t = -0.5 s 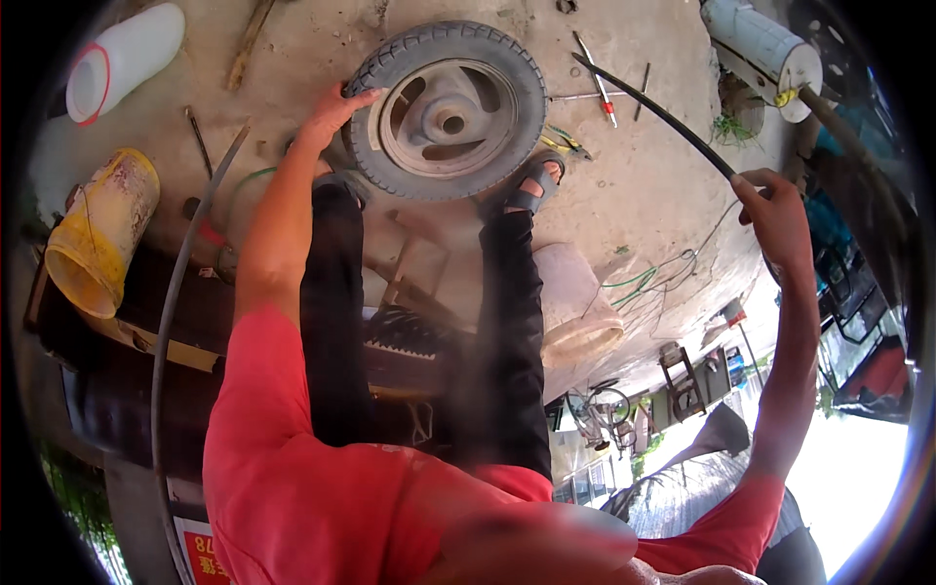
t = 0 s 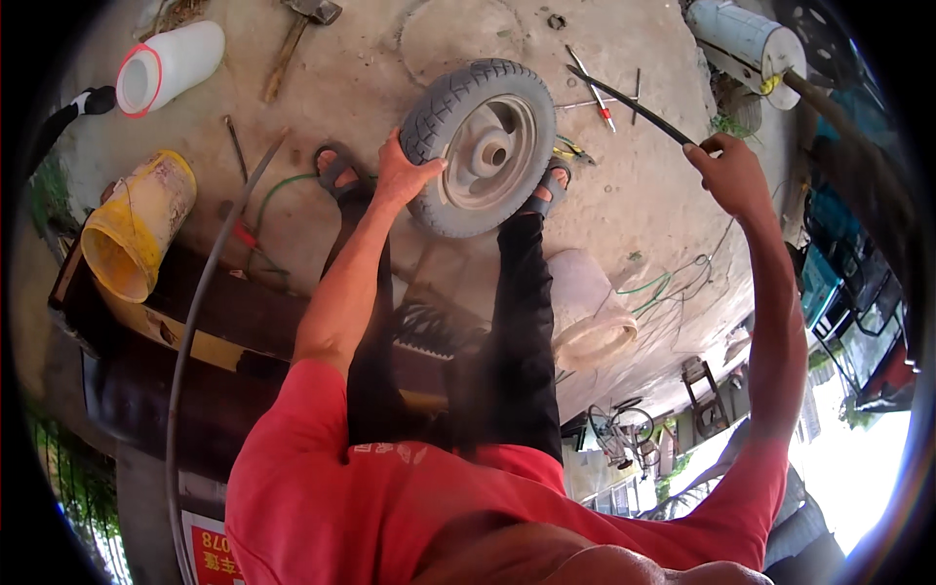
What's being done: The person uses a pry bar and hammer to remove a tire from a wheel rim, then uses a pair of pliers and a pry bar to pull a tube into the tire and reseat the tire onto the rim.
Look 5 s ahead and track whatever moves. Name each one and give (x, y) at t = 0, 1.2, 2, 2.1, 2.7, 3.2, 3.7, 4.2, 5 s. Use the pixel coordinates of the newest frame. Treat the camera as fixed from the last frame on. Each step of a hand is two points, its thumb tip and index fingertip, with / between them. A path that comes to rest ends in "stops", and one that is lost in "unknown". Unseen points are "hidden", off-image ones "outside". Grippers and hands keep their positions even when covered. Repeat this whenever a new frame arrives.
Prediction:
wheel with gray tire and metal rim: (480, 149) (418, 62) (418, 62) (418, 62) (420, 59) (445, 78) (456, 89) stops
dark metal pry bar: (651, 116) (664, 120) (651, 106) (647, 105) (665, 98) (668, 97) (656, 122) (620, 117) (543, 188)
left hand: (443, 160)/(412, 125) (459, 239)/(445, 220) (420, 187)/(407, 182) (424, 177)/(410, 173) (460, 92)/(434, 70) (486, 118)/(456, 94) (500, 198)/(491, 190) (440, 205)/(444, 202) (465, 171)/(480, 190)
right hand: (692, 149)/(707, 161) (677, 142)/(694, 144) (695, 133)/(698, 129) (693, 135)/(697, 130) (698, 120)/(711, 119) (705, 123)/(715, 120) (692, 160)/(695, 152) (655, 156)/(656, 149) (578, 279)/(572, 257)

